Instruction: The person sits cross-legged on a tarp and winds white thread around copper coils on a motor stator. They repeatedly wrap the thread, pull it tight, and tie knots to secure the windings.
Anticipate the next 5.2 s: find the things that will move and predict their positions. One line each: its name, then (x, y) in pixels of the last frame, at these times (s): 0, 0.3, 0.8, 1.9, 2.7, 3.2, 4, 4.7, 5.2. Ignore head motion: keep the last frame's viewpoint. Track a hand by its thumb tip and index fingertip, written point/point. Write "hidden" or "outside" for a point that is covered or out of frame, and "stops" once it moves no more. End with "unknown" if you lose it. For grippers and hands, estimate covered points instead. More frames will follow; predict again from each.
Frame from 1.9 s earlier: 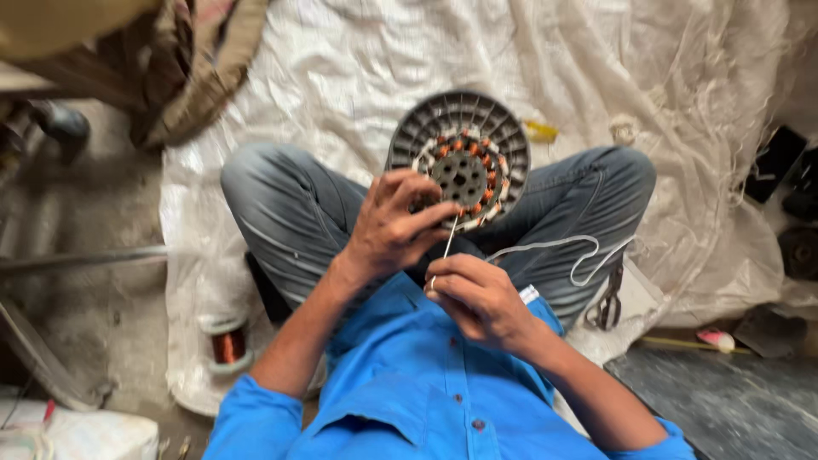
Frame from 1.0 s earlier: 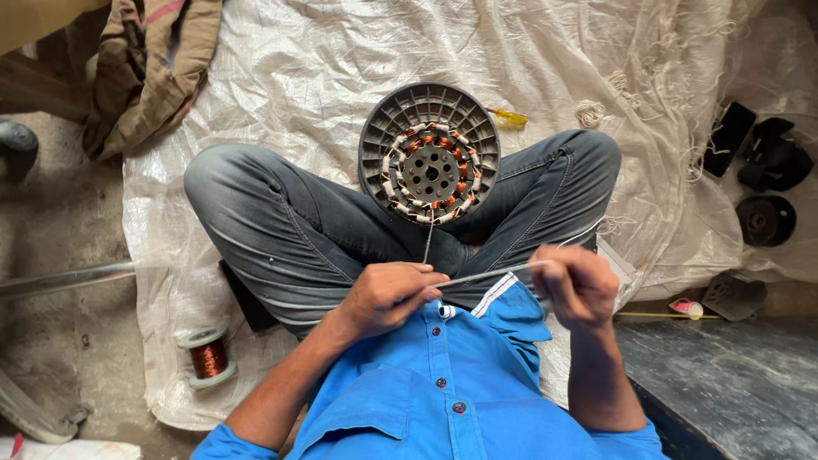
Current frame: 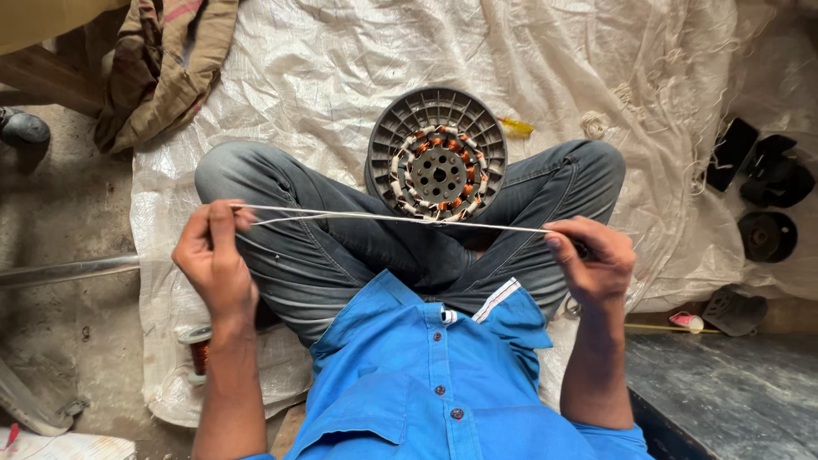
white thread: (383, 217) (348, 219) (353, 236) (325, 187) (317, 184) (329, 218) (330, 224) (286, 176) (279, 174)
left hand: (238, 207)/(252, 206) (405, 309)/(410, 269) (238, 220)/(229, 179) (171, 146)/(183, 142) (314, 216)/(289, 180) (366, 273)/(368, 269) (437, 315)/(440, 284) (430, 241)/(422, 230) (437, 228)/(425, 207)
right hand: (539, 233)/(538, 230) (426, 303)/(427, 290) (481, 242)/(484, 234) (503, 227)/(506, 218) (475, 250)/(478, 239) (503, 228)/(504, 217) (551, 207)/(561, 182) (467, 253)/(469, 239) (489, 192)/(491, 187)

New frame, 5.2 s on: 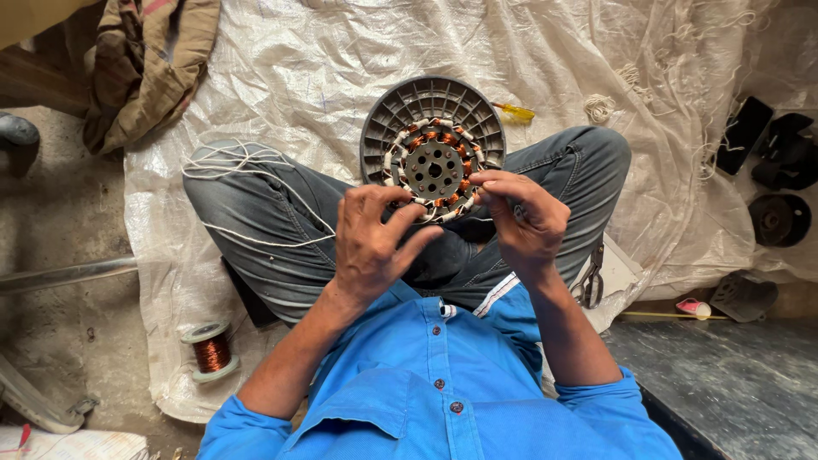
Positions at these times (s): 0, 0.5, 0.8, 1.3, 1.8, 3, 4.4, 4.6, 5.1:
white thread: (268, 176) (265, 171) (265, 170) (265, 170) (305, 237) (425, 209) (463, 213) (488, 218) (491, 216)
left hand: (433, 228)/(419, 206) (422, 225)/(427, 210) (421, 216)/(419, 205) (438, 228)/(441, 215) (457, 316)/(467, 303) (409, 233)/(412, 241) (413, 226)/(404, 221) (411, 230)/(402, 225) (404, 217)/(393, 210)
right hand: (486, 189)/(487, 184) (475, 186)/(478, 181) (460, 165)/(461, 157) (448, 179)/(451, 163) (443, 346)/(415, 327) (632, 249)/(598, 241) (605, 275)/(579, 252) (760, 215)/(785, 205) (594, 245)/(587, 240)

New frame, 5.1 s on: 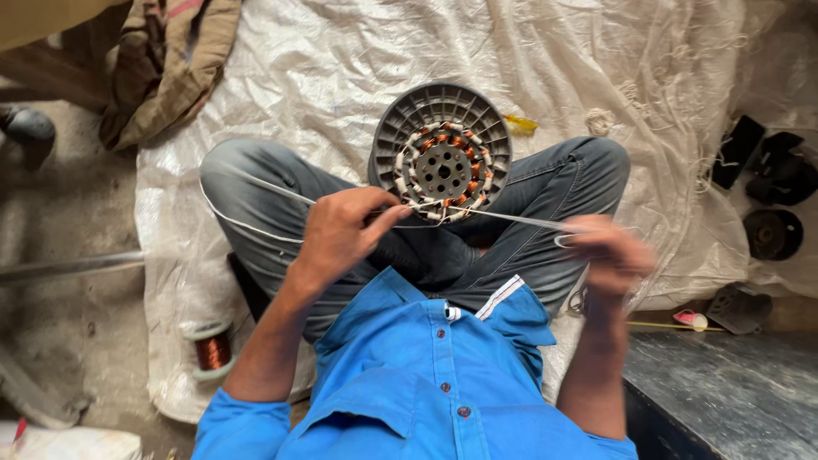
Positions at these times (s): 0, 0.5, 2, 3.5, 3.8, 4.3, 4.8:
white thread: (492, 215) (496, 218) (520, 212) (484, 207) (490, 233) (533, 194) (505, 243)
left hand: (407, 214)/(396, 208) (418, 225)/(412, 218) (434, 221)/(434, 198) (441, 230)/(440, 197) (437, 229)/(438, 195) stops
right hand: (592, 245)/(585, 240) (483, 246)/(498, 222) (449, 221)/(453, 217) (467, 183)/(484, 159) (522, 249)/(520, 242) (479, 226)/(500, 201) (423, 264)/(424, 248)

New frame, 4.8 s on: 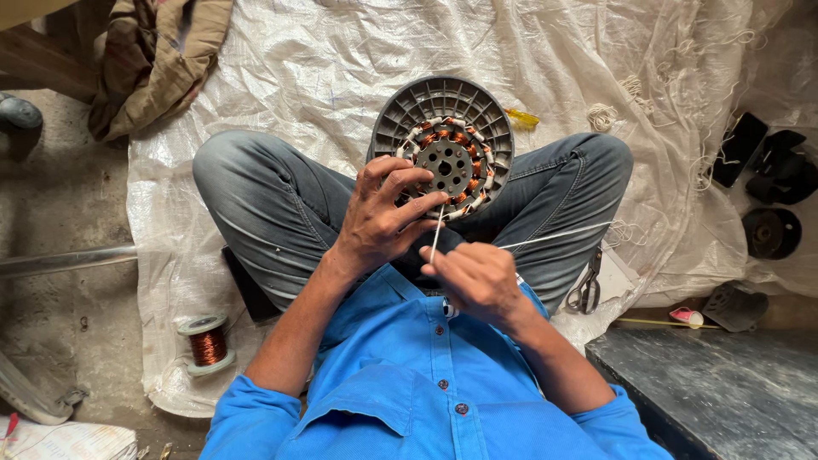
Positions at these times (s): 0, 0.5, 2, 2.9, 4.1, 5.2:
white thread: (511, 245) (506, 245) (441, 228) (348, 173) (316, 177) (291, 187)
left hand: (437, 229)/(445, 198) (430, 227)/(438, 200) (384, 259)/(387, 254) (231, 183)/(233, 170) (107, 154)/(118, 136) (425, 256)/(439, 220)
right hand: (427, 265)/(429, 248) (407, 269)/(406, 255) (510, 205)/(517, 193) (511, 192)/(515, 189) (514, 204)/(522, 194) (450, 243)/(458, 231)

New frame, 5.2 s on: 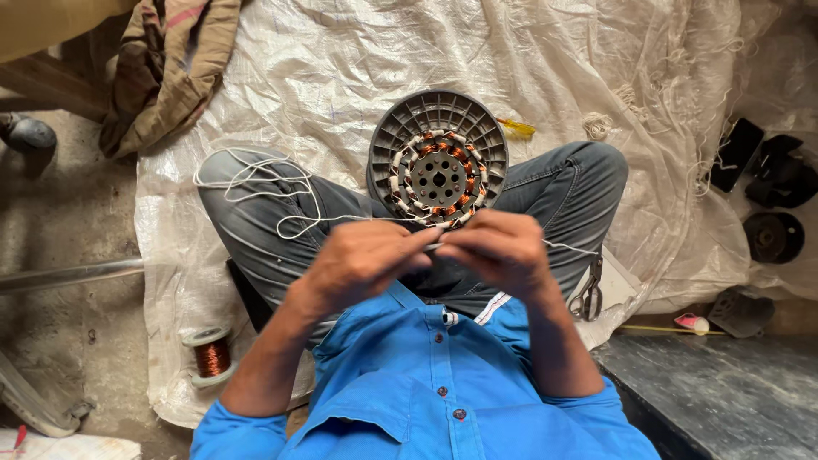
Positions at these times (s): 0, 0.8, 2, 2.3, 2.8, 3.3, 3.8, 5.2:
white thread: (288, 195) (287, 196) (293, 186) (294, 182) (285, 176) (280, 175) stops
left hand: (419, 262)/(433, 226) (400, 274)/(398, 261) (456, 266)/(456, 250) (448, 258)/(445, 247) (430, 233)/(427, 222) (424, 220)/(417, 209) (426, 225)/(420, 215) (434, 228)/(436, 212)
right hand: (445, 249)/(452, 236) (468, 254)/(472, 238) (497, 266)/(490, 253) (481, 264)/(475, 259) (461, 250)/(460, 235) (478, 204)/(489, 204) (472, 199)/(479, 199) (454, 184)/(459, 181)

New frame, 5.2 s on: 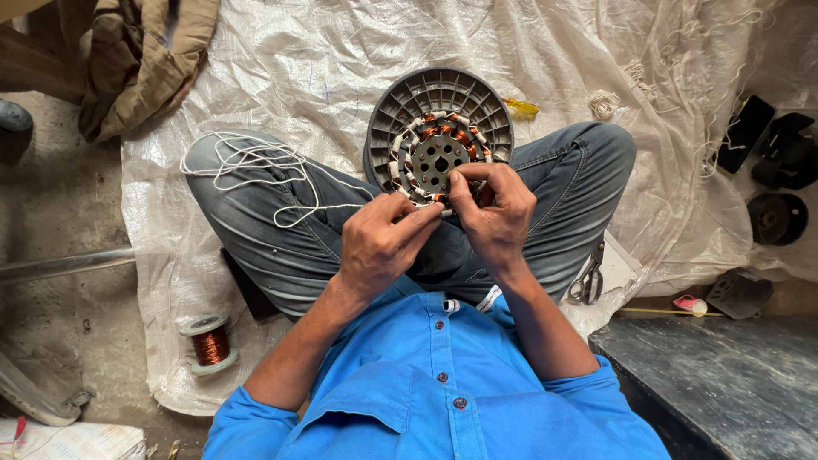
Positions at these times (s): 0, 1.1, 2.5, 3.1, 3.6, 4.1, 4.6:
white thread: (271, 171) (312, 195) (419, 208) (432, 208) (434, 209) (445, 205) (553, 209)
left hand: (434, 223)/(437, 207) (434, 273)/(443, 273) (431, 226)/(428, 211) (426, 223)/(422, 210) (433, 230)/(428, 221) (431, 228)/(425, 223) (427, 229)/(420, 223)
right hand: (455, 176)/(460, 174) (471, 265)/(459, 256) (587, 209)/(583, 206) (610, 266)/(550, 248) (474, 250)/(481, 230) (526, 227)/(549, 188) (694, 181)/(745, 174)

